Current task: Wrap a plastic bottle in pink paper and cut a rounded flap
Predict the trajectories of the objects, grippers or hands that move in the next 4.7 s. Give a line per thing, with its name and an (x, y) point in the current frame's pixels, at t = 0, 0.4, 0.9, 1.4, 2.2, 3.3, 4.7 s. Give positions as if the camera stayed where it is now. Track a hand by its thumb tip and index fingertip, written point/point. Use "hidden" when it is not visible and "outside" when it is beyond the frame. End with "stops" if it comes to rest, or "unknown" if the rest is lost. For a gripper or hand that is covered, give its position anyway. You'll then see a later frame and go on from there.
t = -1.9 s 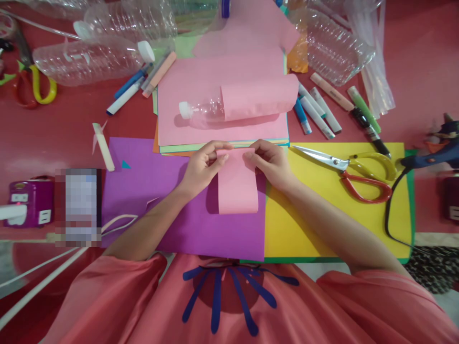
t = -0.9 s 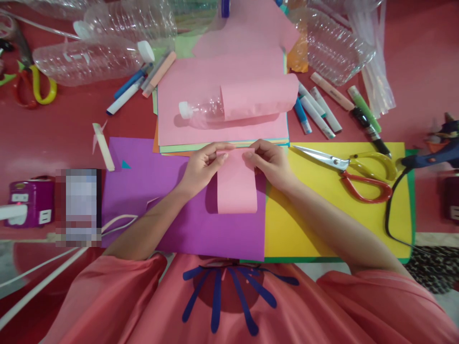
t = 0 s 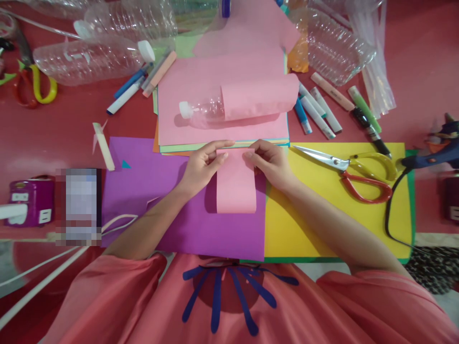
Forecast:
folded pink paper strip: (236, 182) (235, 184) (245, 173) (249, 167) (249, 169) (248, 168) (247, 165)
left hand: (231, 154)/(234, 149) (231, 157)/(237, 156) (236, 169)/(246, 156) (244, 186)/(251, 184) (254, 214)/(266, 201) (257, 217)/(269, 192) (250, 198)/(263, 179)
right hand: (241, 153)/(251, 160) (240, 156)/(249, 162) (252, 147)/(254, 151) (254, 139)/(255, 145) (253, 138)/(254, 144) (253, 138)/(254, 144) (252, 138)/(250, 146)

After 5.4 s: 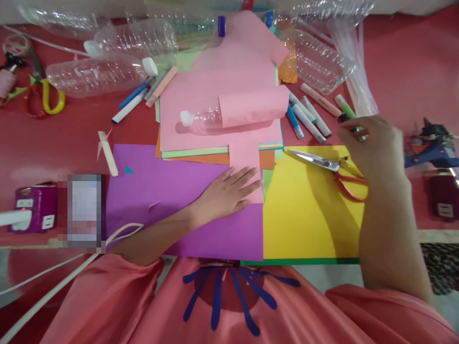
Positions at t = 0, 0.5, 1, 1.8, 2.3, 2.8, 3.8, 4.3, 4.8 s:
folded pink paper strip: (245, 169) (245, 169) (246, 169) (247, 175) (247, 174) (248, 178) stops
black pen: (354, 129) (356, 127) (340, 141) (274, 161) (301, 150) (273, 166) (270, 169) stops
left hand: (248, 200)/(261, 182) (249, 199)/(261, 181) (248, 201)/(260, 182) (233, 178)/(233, 160) (232, 182)/(235, 152) stops
right hand: (338, 133)/(332, 131) (360, 143)/(361, 134) (313, 133)/(293, 144) (241, 161)/(240, 158) (275, 133)/(274, 133) (238, 168)/(237, 167) (238, 170)/(233, 171) stops

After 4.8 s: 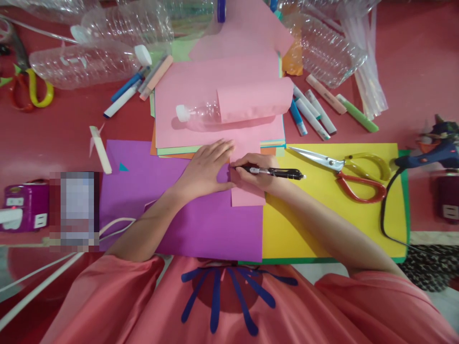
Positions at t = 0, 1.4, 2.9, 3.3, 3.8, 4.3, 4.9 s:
black pen: (268, 171) (273, 169) (303, 146) (290, 149) (300, 146) (298, 146) (302, 135)
right hand: (234, 168)/(230, 168) (241, 164)/(238, 166) (259, 146)/(266, 154) (249, 149)/(260, 157) (257, 147)/(269, 157) (256, 147)/(268, 157) (263, 151)/(278, 155)

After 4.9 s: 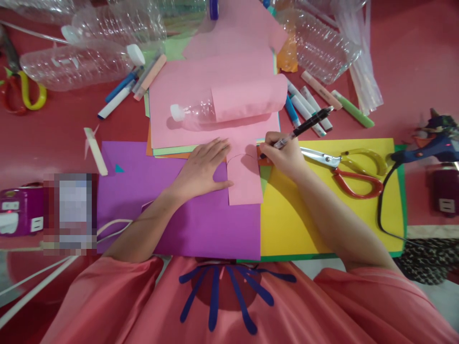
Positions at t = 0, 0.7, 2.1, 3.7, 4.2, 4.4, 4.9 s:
folded pink paper strip: (244, 173) hidden (243, 172) (221, 152) stops
black pen: (298, 132) (294, 133) (272, 162) (275, 176) (254, 189) stops
large scissors with red and yellow handles: (337, 164) (337, 164) (337, 164) (337, 164) (337, 163) (334, 162) (349, 177)
right hand: (260, 149)/(274, 153) (258, 152)/(273, 154) (254, 145)/(245, 140) (255, 160)/(243, 153) (352, 179)/(346, 159) (348, 177)/(342, 154) (330, 199)/(322, 179)

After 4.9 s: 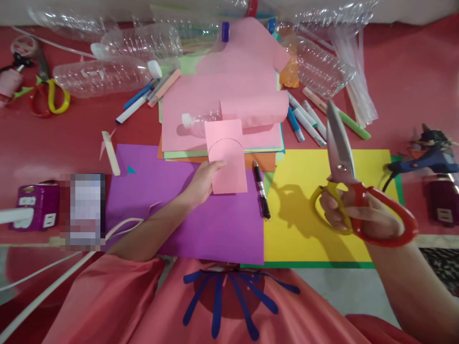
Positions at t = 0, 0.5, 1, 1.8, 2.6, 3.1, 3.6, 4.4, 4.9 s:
folded pink paper strip: (227, 158) (228, 161) (234, 165) (235, 166) (233, 165) (232, 165) (235, 169) (241, 147) (235, 151)
large scissors with red and yellow handles: (349, 183) (294, 197) (278, 196) (276, 196) (276, 196) (277, 195) (278, 190) (281, 180) (276, 184)
left hand: (227, 162)/(224, 166) (228, 165)/(224, 168) (233, 169)/(232, 176) (238, 170)/(235, 178) (232, 170)/(230, 177) (235, 167)/(228, 177) (238, 172)/(235, 175) (228, 172)/(237, 170) (226, 160)/(222, 162)
right hand: (332, 204)/(324, 186) (309, 214)/(278, 214) (278, 203)/(275, 219) (276, 202)/(273, 217) (273, 201)/(265, 206) (284, 207)/(267, 210) unknown

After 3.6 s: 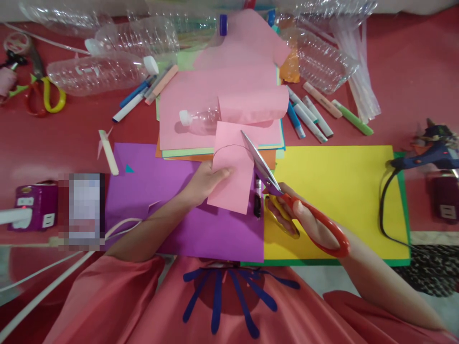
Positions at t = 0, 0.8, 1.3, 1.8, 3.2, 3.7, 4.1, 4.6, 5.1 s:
folded pink paper strip: (234, 167) (240, 144) (234, 148) (234, 151) (212, 154) (216, 157) (215, 157) (214, 156) (216, 160)
large scissors with red and yellow handles: (278, 188) (280, 178) (276, 183) (281, 185) (260, 198) (263, 194) (265, 195) stops
left hand: (237, 170)/(234, 173) (226, 170)/(236, 168) (225, 158)/(221, 160) (229, 160)/(224, 157) (226, 159)/(217, 178) (237, 165)/(226, 184) unknown

